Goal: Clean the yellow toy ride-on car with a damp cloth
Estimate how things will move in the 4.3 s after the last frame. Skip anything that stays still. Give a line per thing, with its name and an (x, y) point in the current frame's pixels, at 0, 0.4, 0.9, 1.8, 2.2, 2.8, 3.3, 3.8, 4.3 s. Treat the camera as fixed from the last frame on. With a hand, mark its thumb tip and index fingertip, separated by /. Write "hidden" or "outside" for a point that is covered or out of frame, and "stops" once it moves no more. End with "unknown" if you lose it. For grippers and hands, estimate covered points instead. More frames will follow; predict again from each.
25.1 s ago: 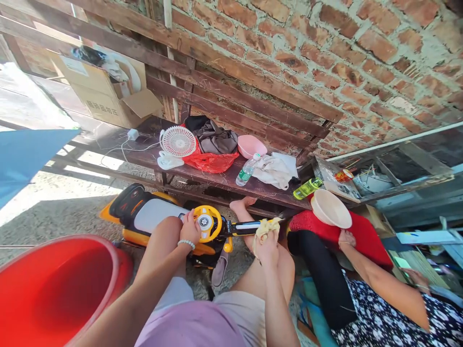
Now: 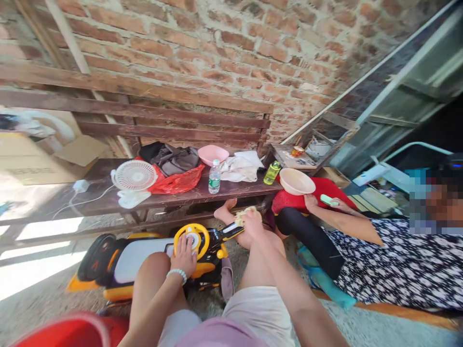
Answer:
pale yellow cloth: (245, 216) (227, 226) (216, 224) (232, 215) (219, 218) (226, 224) (230, 224) (214, 217) (184, 232)
left hand: (192, 252)/(191, 237) (192, 253)/(190, 237) (194, 253)/(192, 236) (203, 252)/(199, 241) (199, 254)/(193, 238) (193, 253)/(191, 238) (194, 253)/(191, 236) (193, 256)/(185, 237) (193, 258)/(179, 244)
right hand: (243, 221)/(241, 221) (226, 236)/(221, 232) (216, 233)/(214, 227) (229, 213)/(232, 211) (220, 225)/(220, 217) (233, 226)/(230, 223) (229, 229)/(227, 228) (212, 211)/(212, 209) (191, 240)/(184, 235)

